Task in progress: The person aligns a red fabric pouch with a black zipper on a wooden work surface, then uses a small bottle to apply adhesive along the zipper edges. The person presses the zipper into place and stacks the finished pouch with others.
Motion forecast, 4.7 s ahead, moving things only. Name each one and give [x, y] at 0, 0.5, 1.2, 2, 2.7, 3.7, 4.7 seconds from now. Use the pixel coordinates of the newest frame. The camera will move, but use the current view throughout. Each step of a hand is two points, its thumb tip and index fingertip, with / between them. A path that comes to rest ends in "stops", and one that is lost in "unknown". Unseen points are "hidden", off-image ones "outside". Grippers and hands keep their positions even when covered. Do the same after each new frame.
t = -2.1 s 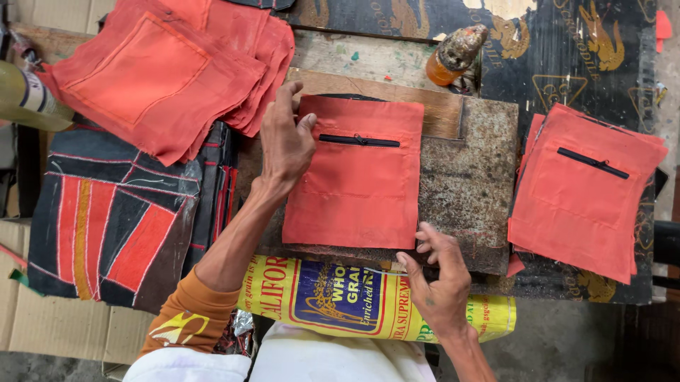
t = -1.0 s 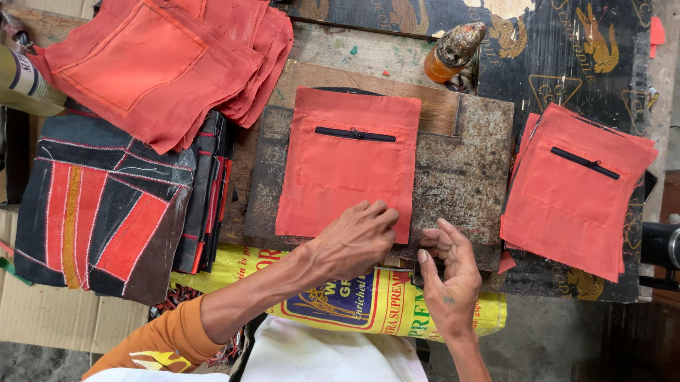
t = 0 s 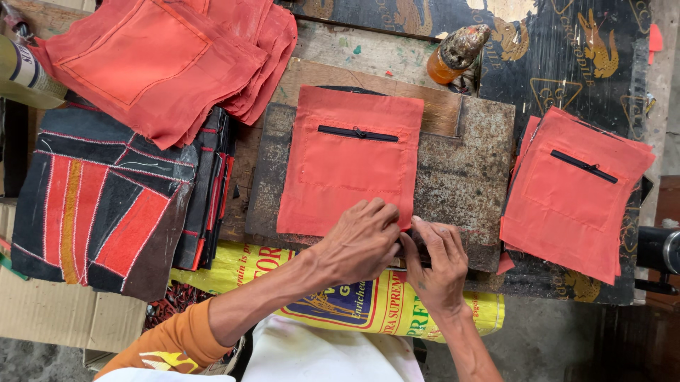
left hand: [393, 248]/[386, 237] [366, 197]/[364, 198] [368, 194]/[378, 164] [376, 219]/[386, 178] [387, 236]/[405, 179] [396, 237]/[413, 183] [404, 234]/[418, 176]
right hand: [408, 235]/[416, 219] [416, 230]/[428, 204] [400, 232]/[429, 196] [403, 234]/[428, 199] [404, 236]/[430, 201] [406, 236]/[428, 205] [409, 237]/[426, 225]

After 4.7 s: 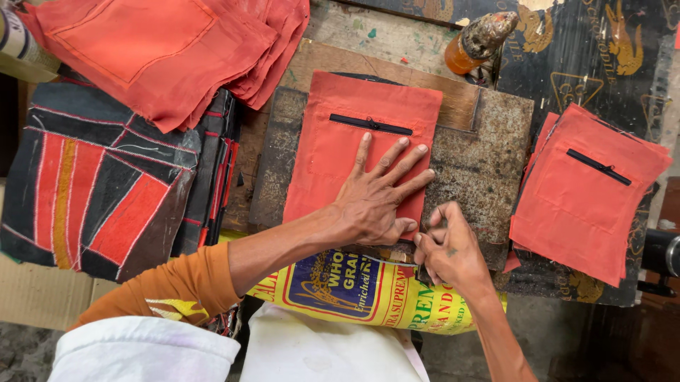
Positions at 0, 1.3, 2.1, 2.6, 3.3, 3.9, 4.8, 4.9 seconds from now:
red fabric pouch with black zipper: [362, 157] [365, 161] [357, 154] [358, 153] [362, 154] [364, 155] [416, 164] [416, 166]
crusty bottle-shaped tool with orange base: [479, 44] [497, 36] [419, 230] [426, 227] [386, 214] [386, 215] [400, 204] [363, 230]
left hand: [411, 229]/[429, 171] [520, 53]/outside [428, 247]/[443, 208] [436, 240]/[450, 205] [401, 236]/[406, 196] [406, 232]/[403, 194] [406, 232]/[406, 192] [389, 244]/[387, 207]
right hand: [416, 233]/[434, 221] [413, 235]/[456, 161] [415, 117]/[444, 66] [416, 118]/[445, 72] [420, 115]/[444, 75] [420, 115]/[442, 77] [433, 136]/[433, 109] [412, 154]/[413, 126]

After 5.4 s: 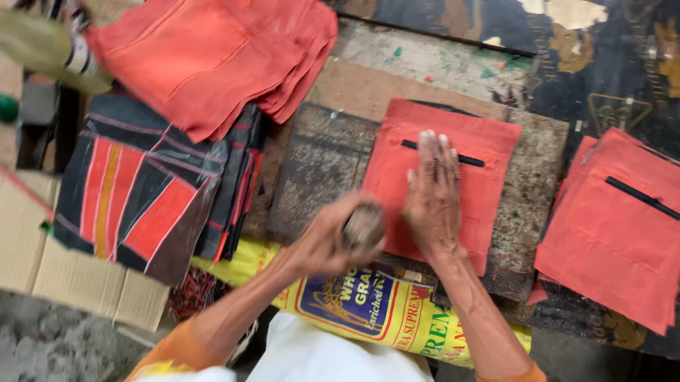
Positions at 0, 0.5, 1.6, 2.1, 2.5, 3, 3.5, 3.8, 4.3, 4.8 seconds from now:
red fabric pouch with black zipper: [438, 185] [441, 181] [412, 215] [410, 220] [410, 219] [405, 219] [403, 219] [401, 219] [406, 221] [409, 219]
crusty bottle-shaped tool with orange base: [362, 228] [367, 186] [346, 213] [364, 140] [365, 160] [437, 154] [433, 155] [474, 155] [339, 170] [355, 220]
left hand: [384, 245]/[384, 206] [376, 207]/[370, 172] [370, 227]/[359, 190] [381, 162]/[368, 126] [390, 168]/[380, 131] [436, 179]/[449, 137] [440, 179]/[448, 139] [470, 184]/[487, 141] [362, 190]/[357, 154] [376, 224]/[377, 185]
right hand: [413, 172]/[429, 136] [451, 117]/[477, 82] [387, 189]/[395, 149] [387, 189]/[401, 148] [396, 188]/[408, 145] [417, 202]/[460, 167] [418, 203]/[468, 170] [418, 202]/[485, 172] [411, 198]/[458, 162] [413, 198]/[450, 163]

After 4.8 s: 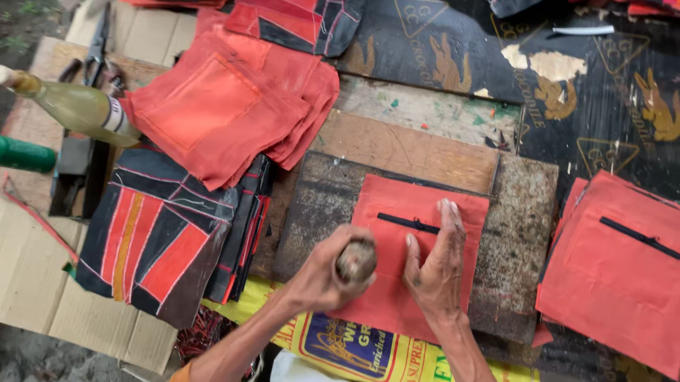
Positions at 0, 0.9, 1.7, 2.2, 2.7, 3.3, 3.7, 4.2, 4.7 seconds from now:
red fabric pouch with black zipper: [409, 258] [403, 257] [410, 256] [415, 253] [417, 250] [415, 247] [415, 247] [409, 218] [414, 215]
crusty bottle-shaped tool with orange base: [356, 261] [475, 197] [490, 209] [507, 196] [513, 241] [495, 295] [498, 288] [489, 231] [496, 283]
left hand: [376, 265]/[376, 227] [483, 221]/[491, 177] [419, 261]/[421, 237] [419, 267]/[435, 236] [421, 263]/[437, 234] [426, 256]/[443, 231] [423, 172]/[434, 155] [427, 245]/[435, 213] [430, 241]/[439, 208]
right hand: [412, 237]/[445, 205] [455, 247]/[506, 219] [455, 207]/[497, 176] [484, 220]/[527, 195] [482, 243]/[531, 219] [472, 297]/[515, 270] [473, 297]/[514, 270] [455, 251]/[499, 227] [468, 279]/[517, 252]

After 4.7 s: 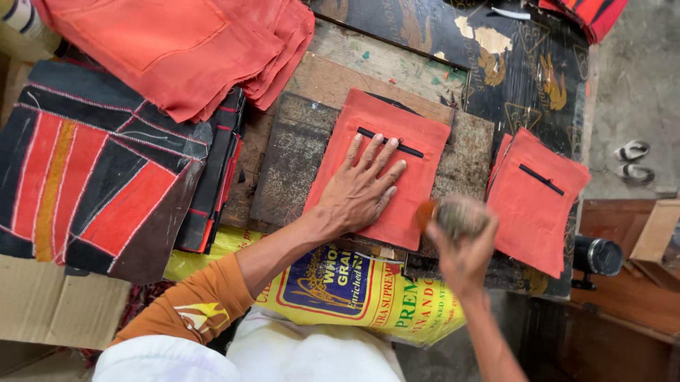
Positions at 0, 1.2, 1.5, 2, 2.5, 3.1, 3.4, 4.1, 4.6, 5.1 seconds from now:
red fabric pouch with black zipper: [378, 168] [384, 169] [386, 169] [377, 173] [367, 200] [370, 204] [373, 205] [376, 205] [370, 205] [359, 213]
crusty bottle-shaped tool with orange base: [454, 218] [437, 234] [375, 225] [448, 192] [445, 187] [452, 148] [383, 131] [363, 90] [427, 72] [434, 64]
left hand: [392, 191]/[400, 161] [360, 143]/[363, 117] [359, 145]/[365, 121] [392, 186]/[396, 149] [389, 219]/[391, 182] [393, 232]/[399, 199] [385, 234]/[395, 201] [381, 239]/[391, 215] [331, 165]/[321, 140] [335, 163]/[312, 130]
right hand: [433, 217]/[469, 192] [400, 240]/[431, 208] [361, 245]/[385, 210] [428, 204]/[461, 179] [424, 198]/[458, 171] [425, 151]/[459, 127] [359, 145]/[386, 110] [345, 103]/[370, 82] [403, 76]/[474, 13] [448, 99]/[487, 75]

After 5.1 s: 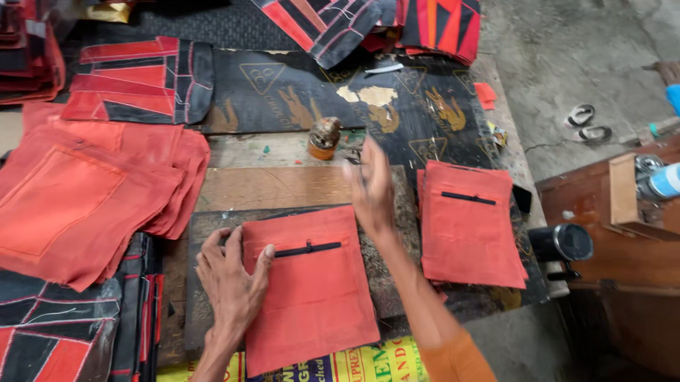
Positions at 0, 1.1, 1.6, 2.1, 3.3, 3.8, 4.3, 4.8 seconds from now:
red fabric pouch with black zipper: [308, 289] [464, 194] [464, 194] [464, 194] [464, 194] [464, 194] [464, 194] hidden
red and black patchwork panel: [141, 81] [141, 81] [141, 81] [141, 81] [120, 57] [70, 61] [312, 253] [288, 240]
red lining piece with stitched pocket: [64, 202] [64, 202] [64, 202] [64, 202] [64, 202] [64, 202] [64, 202] [76, 190]
left hand: [269, 251]/[237, 229] [379, 268]/[379, 244] [419, 282]/[428, 246] [434, 253]/[437, 218] [176, 62]/[185, 55] [52, 12]/[27, 36] [169, 122]/[142, 112] outside/[8, 266]
right hand: [342, 163]/[368, 130] [502, 265]/[545, 260] [533, 244]/[572, 243] unknown

